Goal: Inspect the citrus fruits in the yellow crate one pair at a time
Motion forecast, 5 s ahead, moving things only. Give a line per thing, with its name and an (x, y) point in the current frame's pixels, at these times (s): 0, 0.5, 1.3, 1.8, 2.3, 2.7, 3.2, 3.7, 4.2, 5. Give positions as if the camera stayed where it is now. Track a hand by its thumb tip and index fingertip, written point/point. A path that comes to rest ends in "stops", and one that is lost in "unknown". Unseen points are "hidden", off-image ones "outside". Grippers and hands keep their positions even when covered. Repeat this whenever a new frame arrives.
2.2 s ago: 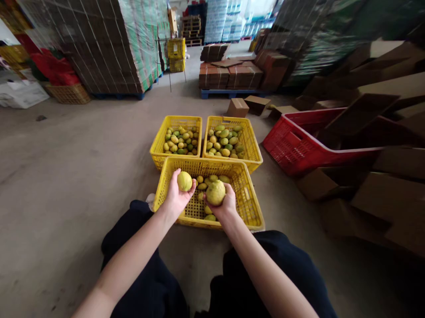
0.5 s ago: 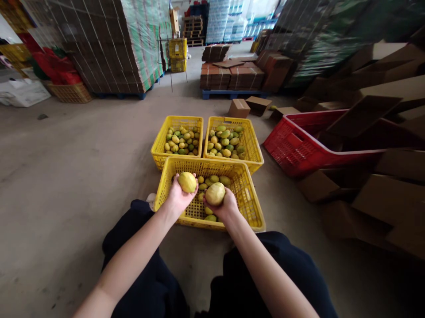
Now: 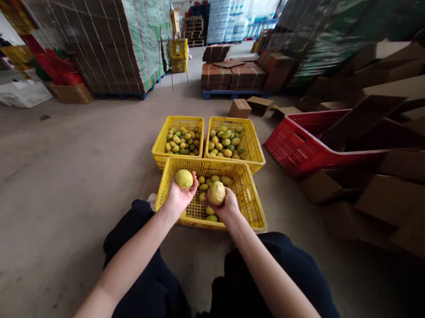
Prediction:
round yellow lemon: (184, 179) (188, 185) (190, 185) (192, 177) (196, 171) (204, 177) (205, 178) (197, 173) (197, 173) (193, 178)
large bumpy yellow-green lemon: (216, 193) (218, 192) (219, 192) (216, 186) (224, 179) (227, 181) (227, 182) (227, 182) (227, 182) (214, 186)
left hand: (181, 175)/(187, 170) (185, 177)/(191, 173) (186, 176)/(194, 175) (186, 167)/(198, 170) (208, 182)/(198, 162) (214, 189)/(206, 168) (216, 191)/(207, 170) (210, 180)/(199, 165) (210, 178)/(197, 165) (188, 170)/(198, 173)
right hand: (220, 187)/(216, 185) (221, 186)/(217, 182) (224, 187)/(220, 183) (214, 179)/(214, 178) (210, 183)/(221, 171) (215, 183)/(225, 172) (215, 184)/(224, 173) (216, 183)/(224, 173) (216, 184)/(224, 174) (215, 176)/(205, 181)

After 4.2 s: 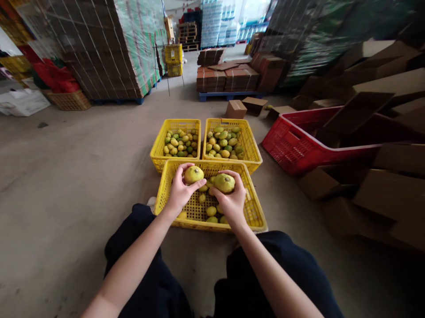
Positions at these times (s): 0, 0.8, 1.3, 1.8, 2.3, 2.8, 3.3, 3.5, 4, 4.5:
large bumpy yellow-green lemon: (224, 183) (211, 187) (213, 187) (220, 182) (220, 177) (221, 181) (219, 182) (218, 181) (217, 178) (215, 178)
left hand: (206, 179)/(194, 167) (186, 172)/(196, 175) (190, 169)/(198, 173) (211, 190)/(207, 169) (199, 173)/(200, 166) (197, 171)/(197, 170) (190, 168)/(196, 168) (190, 165)/(198, 167) (192, 166)/(196, 168) (190, 165)/(194, 165)
right hand: (213, 186)/(220, 174) (212, 177)/(202, 182) (209, 180)/(208, 179) (208, 188)/(218, 174) (223, 173)/(220, 173) (224, 171)/(218, 176) (228, 169)/(217, 175) (212, 182)/(215, 176) (221, 174)/(217, 174) (223, 174)/(217, 173)

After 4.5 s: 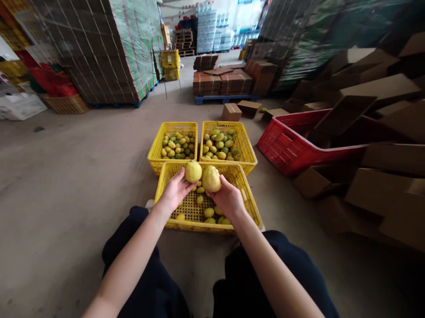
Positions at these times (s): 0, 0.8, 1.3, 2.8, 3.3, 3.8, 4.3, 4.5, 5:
round yellow lemon: (193, 171) (191, 177) (190, 179) (195, 173) (195, 177) (197, 177) (197, 180) (194, 179) (192, 181)
large bumpy yellow-green lemon: (211, 178) (215, 187) (214, 185) (215, 176) (210, 183) (215, 184) (214, 186) stops
left hand: (186, 167)/(191, 167) (187, 166)/(194, 167) (185, 172)/(195, 175) (195, 175)/(193, 165) (192, 173)/(195, 171) (200, 176)/(201, 175) (197, 175)/(198, 174) (202, 177)/(199, 175) (186, 167)/(194, 174)
right hand: (218, 174)/(213, 174) (217, 175)/(210, 178) (217, 175)/(209, 179) (216, 182)/(218, 168) (214, 177)/(208, 175) (211, 179)/(216, 179) (221, 172)/(211, 178) (208, 180)/(213, 180) (218, 172)/(208, 182)

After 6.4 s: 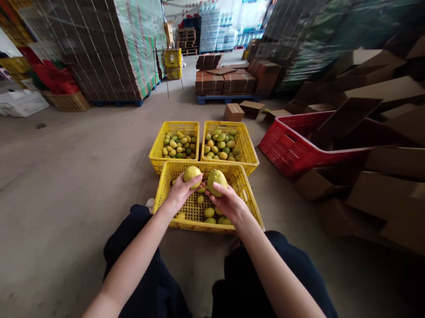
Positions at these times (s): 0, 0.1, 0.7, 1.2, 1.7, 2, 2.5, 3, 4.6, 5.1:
large bumpy yellow-green lemon: (217, 182) (217, 182) (216, 183) (223, 181) (218, 176) (218, 176) (218, 185) (218, 184) (225, 223) (221, 156)
left hand: (202, 176)/(199, 173) (204, 180)/(200, 174) (206, 187)/(200, 171) (185, 168)/(199, 171) (185, 168)/(189, 164) (184, 165)/(187, 159) (189, 167)/(192, 162) (187, 168)/(193, 166) (181, 221)/(180, 227) (172, 213)/(173, 217)
right hand: (210, 183)/(210, 179) (210, 185)/(210, 181) (204, 193)/(215, 177) (231, 173)/(217, 175) (226, 175)/(223, 161) (225, 171)/(222, 164) (227, 173)/(221, 168) (225, 176)/(219, 169) (227, 210)/(224, 208) (238, 152)/(235, 153)

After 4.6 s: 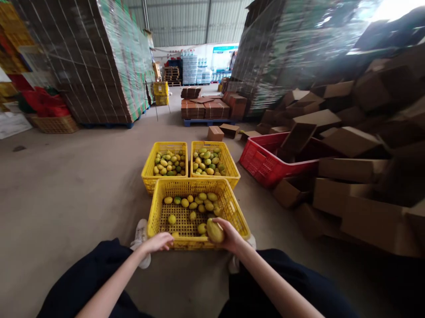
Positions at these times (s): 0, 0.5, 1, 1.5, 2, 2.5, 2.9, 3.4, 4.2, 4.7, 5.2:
large bumpy yellow-green lemon: (215, 231) (207, 171) hidden hidden hidden hidden hidden hidden hidden hidden hidden
green lemon with a pale side: (177, 201) (177, 201) (177, 201) (177, 201) (177, 201) (179, 199) (180, 197) (184, 172) (188, 186) (192, 188) (196, 193)
small yellow-green lemon: (193, 216) (193, 216) (193, 216) hidden hidden hidden (197, 206) (223, 174) (207, 184) (208, 186) (211, 190)
left hand: (175, 236)/(174, 243) (166, 228)/(167, 233) (168, 228)/(170, 230) (174, 222)/(173, 223) (172, 200)/(172, 199) (176, 202)/(179, 200) (183, 200)/(178, 196) (178, 163)/(192, 174) (187, 180)/(188, 182) (200, 195)/(193, 177) (204, 201)/(199, 181)
right hand: (216, 219)/(213, 217) (221, 167)/(219, 168) (205, 216)/(208, 215) (193, 217)/(188, 216) (197, 226)/(195, 221) (198, 227)/(196, 222) (192, 208)/(194, 210) (231, 164)/(223, 176) (206, 183)/(201, 189) (200, 192)/(204, 183) (201, 195)/(207, 183)

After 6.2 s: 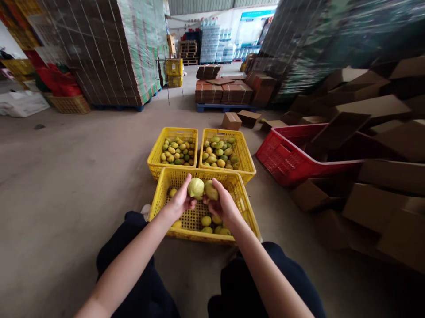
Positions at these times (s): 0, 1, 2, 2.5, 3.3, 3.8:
green lemon with a pale side: (196, 187) (194, 186) (192, 191) (191, 195) (211, 184) (210, 187)
small yellow-green lemon: (212, 190) (210, 187) (205, 187) (196, 181) (193, 187) (191, 188)
left hand: (192, 173)/(200, 190) (190, 178)/(199, 184) (189, 179)/(196, 174) (191, 178)/(202, 176) (203, 193)/(205, 173) (202, 196)/(207, 176)
right hand: (212, 179)/(207, 190) (211, 178)/(207, 188) (189, 198)/(195, 181) (189, 202)/(197, 185) (213, 191)/(214, 180) (212, 194)/(211, 181)

